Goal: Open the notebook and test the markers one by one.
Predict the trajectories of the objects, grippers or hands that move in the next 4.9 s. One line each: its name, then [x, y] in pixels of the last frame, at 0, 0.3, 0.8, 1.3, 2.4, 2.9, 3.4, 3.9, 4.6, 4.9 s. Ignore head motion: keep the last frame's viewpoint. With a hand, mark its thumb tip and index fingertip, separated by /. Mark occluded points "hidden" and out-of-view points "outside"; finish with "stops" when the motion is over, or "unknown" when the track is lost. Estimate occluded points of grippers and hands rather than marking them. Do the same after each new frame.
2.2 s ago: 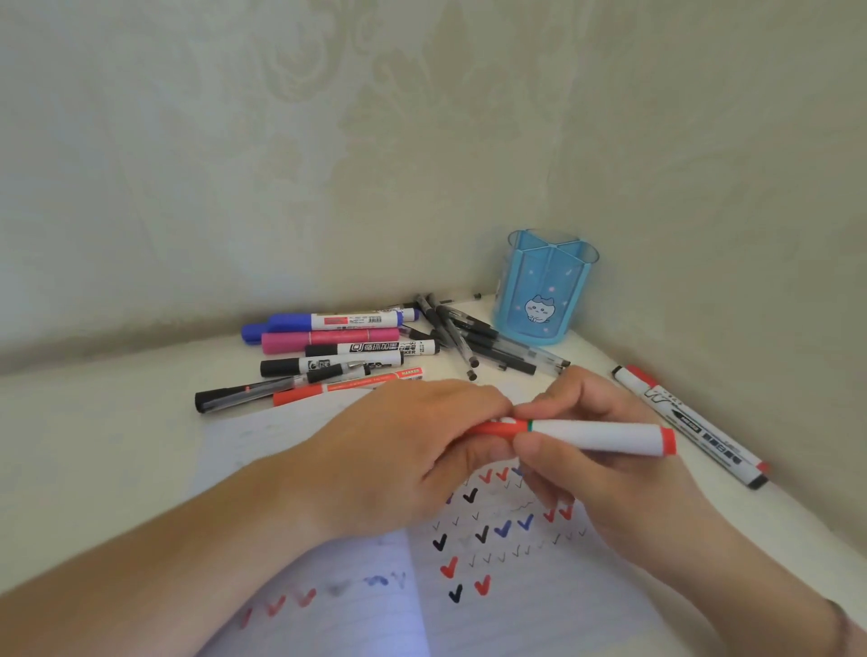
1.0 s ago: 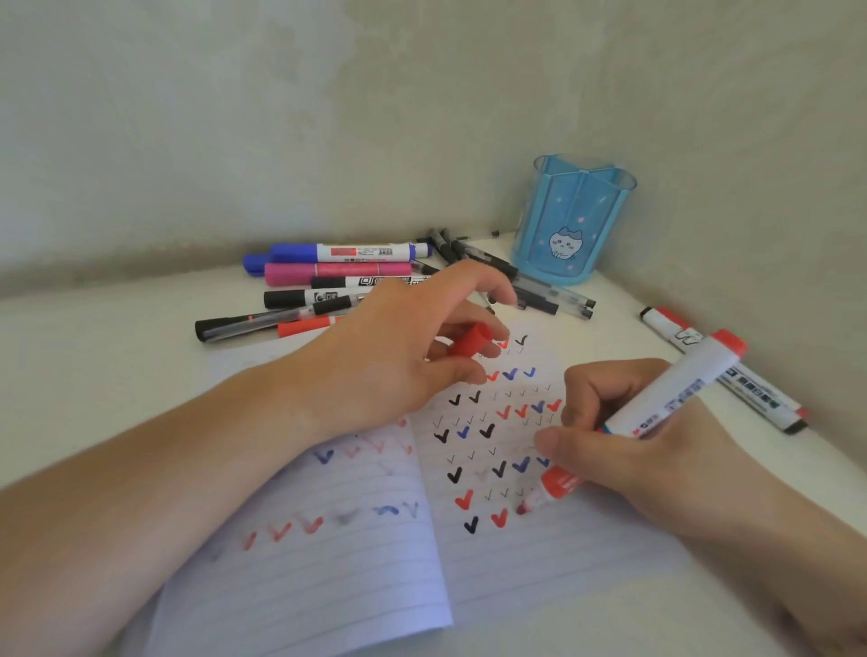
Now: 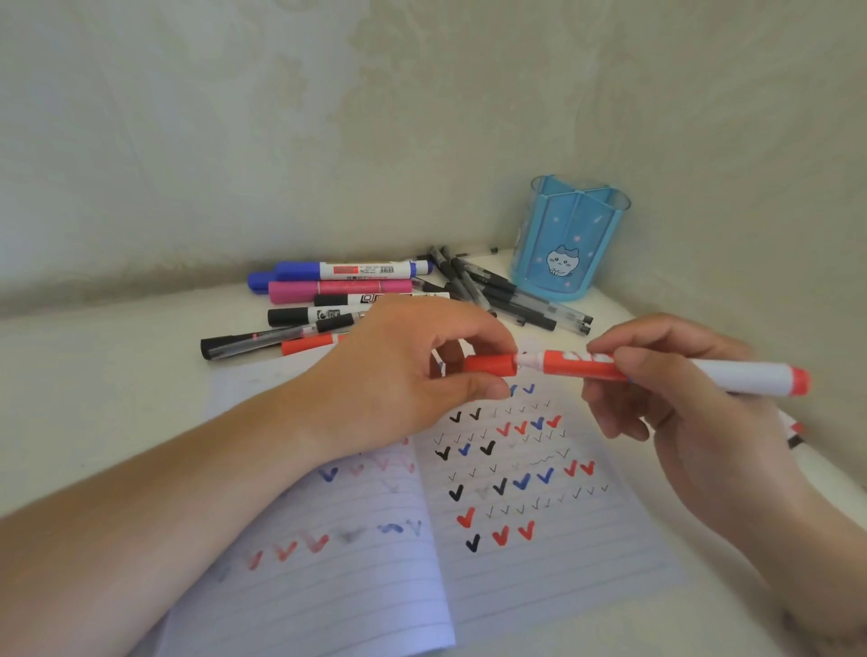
white marker with red cap and red end: [661, 373] [630, 375] [640, 385] [634, 343] [711, 402] stops
red-capped marker with red striped label: [312, 343] [312, 343] [312, 343] [312, 343] [538, 381] [595, 392] [678, 408] [666, 420] [644, 428] [660, 407]
left hand: [513, 388]/[519, 354] [517, 379]/[528, 361] [522, 362]/[541, 341] [485, 348]/[488, 290] [534, 385]/[530, 354] unknown
right hand: [615, 365]/[595, 364] [606, 355]/[568, 357] [608, 366]/[567, 351] [611, 347]/[622, 336] [554, 405]/[565, 359] unknown

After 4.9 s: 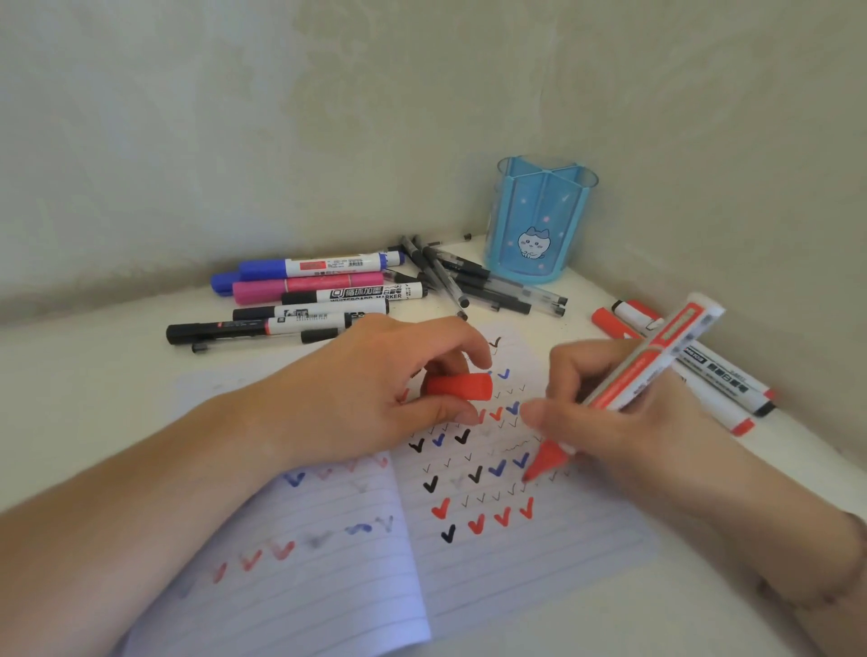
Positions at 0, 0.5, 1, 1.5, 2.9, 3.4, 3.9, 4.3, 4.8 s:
red-capped marker with red striped label: [627, 383] [615, 369] [595, 385] [524, 348] [620, 359] [578, 330] stops
blue-capped marker with gold and red label: [320, 267] [320, 267] [320, 267] [320, 267] [317, 262] [582, 421] [590, 440] [645, 352] [619, 405]
left hand: [490, 412]/[496, 364] [496, 383]/[493, 355] [505, 368]/[506, 369] [474, 351]/[475, 337] [275, 268]/[292, 253] [535, 416]/[520, 412] [537, 440]/[531, 443] [434, 326]/[482, 322] [469, 393]/[500, 337]
right hand: [508, 415]/[572, 430] [557, 382]/[559, 354] [520, 388]/[535, 372] [551, 351]/[552, 342] [600, 330]/[606, 329] unknown

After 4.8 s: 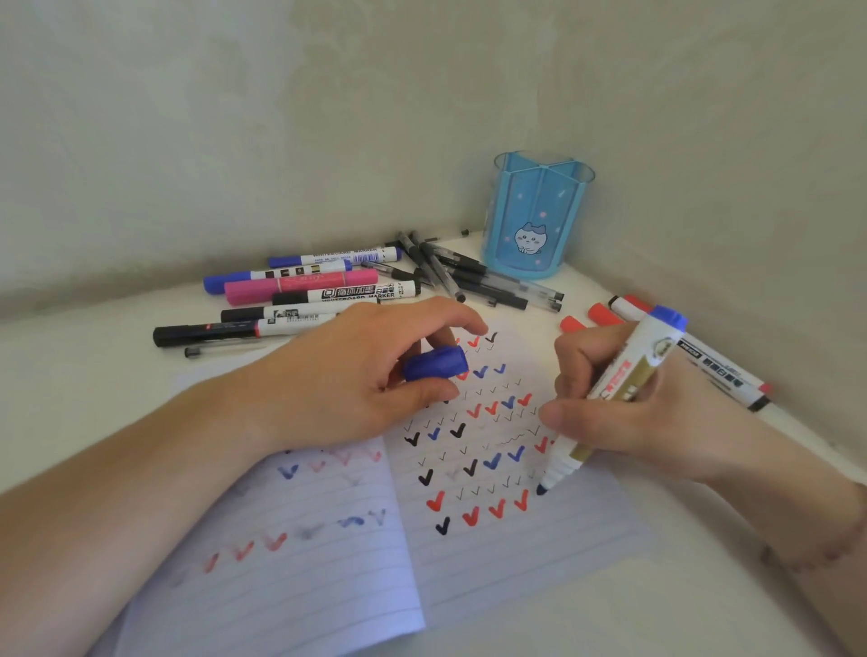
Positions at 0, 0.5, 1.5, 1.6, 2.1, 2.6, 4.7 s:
blue-capped marker with gold and red label: [612, 397] [611, 403] [550, 337] [547, 339] [523, 357] [607, 358] [580, 324]
black-capped whiteboard marker: [345, 294] [345, 294] [345, 294] [345, 294] [345, 294] [345, 294] [639, 378]
left hand: [464, 386]/[495, 331] [470, 392]/[484, 344] [480, 352]/[483, 334] [481, 346]/[483, 337] [474, 344]/[473, 329] [377, 268]/[387, 259] [439, 381]/[487, 393]
right hand: [543, 413]/[601, 416] [549, 425]/[604, 424] [567, 326]/[544, 329] [565, 327]/[546, 333] [633, 346]/[529, 335] [580, 354]/[588, 347] [562, 400]/[574, 419]

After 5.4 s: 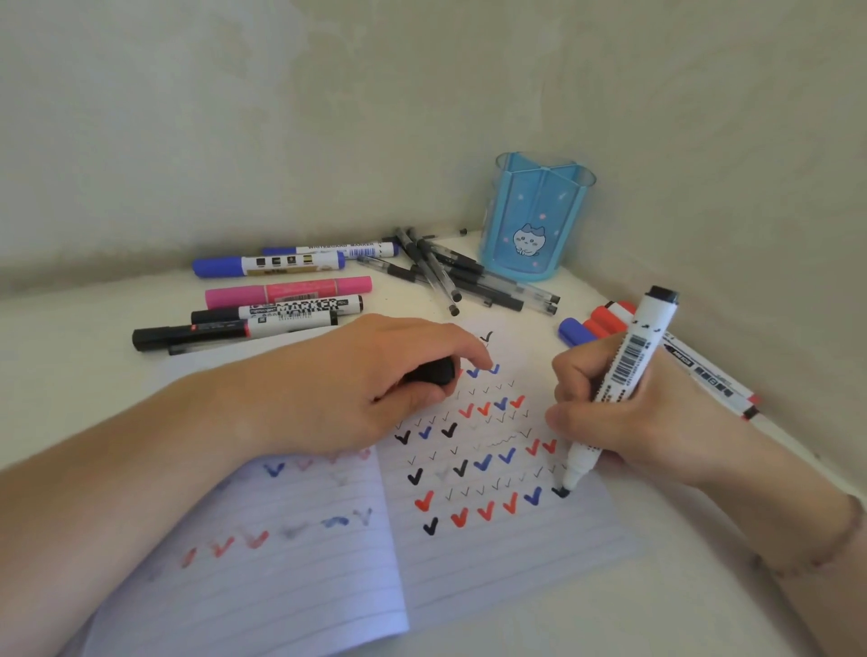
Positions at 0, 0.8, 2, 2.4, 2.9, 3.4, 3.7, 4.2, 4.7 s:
black-capped whiteboard marker: [618, 389] [625, 338] [512, 368] [658, 318] [654, 339] [640, 328] hidden hidden hidden
black-capped white permanent marker: [279, 310] [279, 310] [279, 310] [279, 310] [279, 310] [282, 293] [383, 182] [517, 321] [580, 350]
left hand: [447, 388]/[494, 362] [475, 361]/[481, 336] [470, 363]/[484, 344] [398, 320]/[404, 258] [311, 279]/[317, 268] [300, 279]/[297, 286] [391, 223]/[410, 216] [477, 357]/[469, 346] [484, 398]/[491, 358]
right hand: [547, 420]/[607, 426] [621, 346]/[576, 335] [525, 386]/[531, 364] [647, 307]/[664, 313] [634, 350]/[671, 350] [630, 314]/[644, 320] [563, 319]/[572, 275] [530, 378]/[520, 325] [557, 375]/[537, 359]

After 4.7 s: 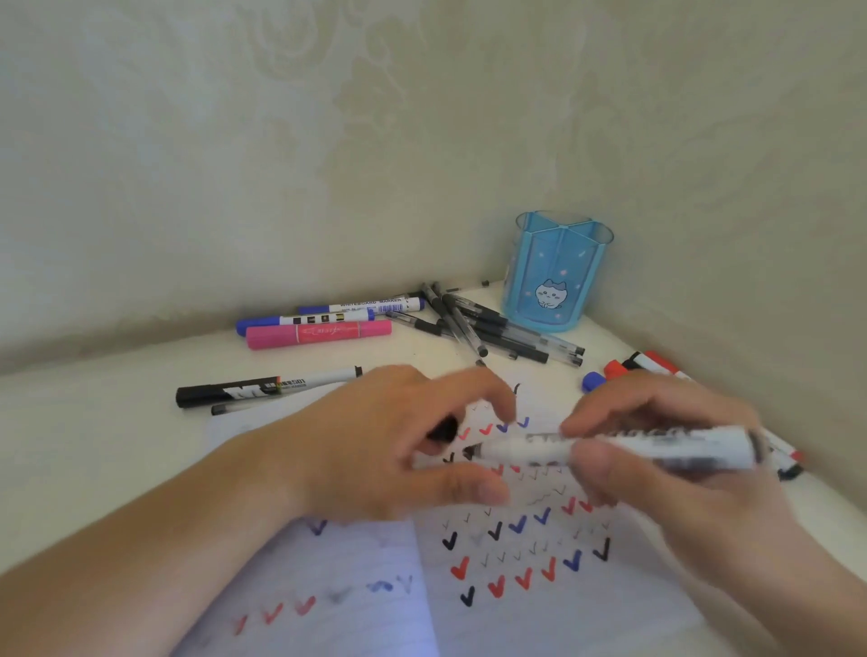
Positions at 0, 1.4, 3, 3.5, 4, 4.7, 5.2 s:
black-capped white permanent marker: [616, 450] [559, 540] [560, 364] [558, 403] hidden hidden hidden
left hand: [519, 470]/[521, 422] [434, 422]/[467, 438] [488, 372]/[516, 326] [186, 381]/[209, 343] outside outside outside
right hand: [592, 456]/[569, 432] [514, 560]/[527, 547] [587, 365]/[601, 353] [693, 293]/[598, 327] outside unknown

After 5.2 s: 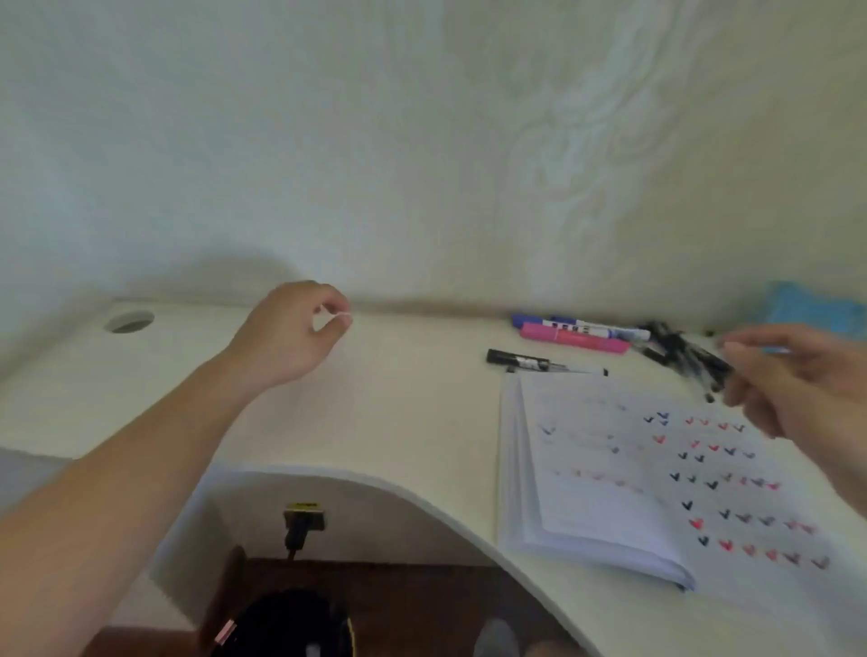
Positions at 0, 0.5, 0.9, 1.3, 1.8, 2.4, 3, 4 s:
white marker with black cap and black label band: [545, 364] [547, 366] [591, 345] [786, 408] [803, 429] outside [839, 526] outside
left hand: [347, 318]/[345, 315] [539, 370]/[534, 354] [561, 335]/[562, 340] [761, 424]/[732, 421] [743, 434]/[747, 448] [708, 432]/[737, 448] [713, 468]/[743, 438] [742, 457]/[747, 424]
right hand: [724, 348]/[720, 357] [624, 465]/[608, 422] [681, 411]/[668, 398] [750, 382]/[773, 407] [741, 396]/[789, 432] outside/[859, 382] [730, 509]/[781, 545] outside/[825, 454]

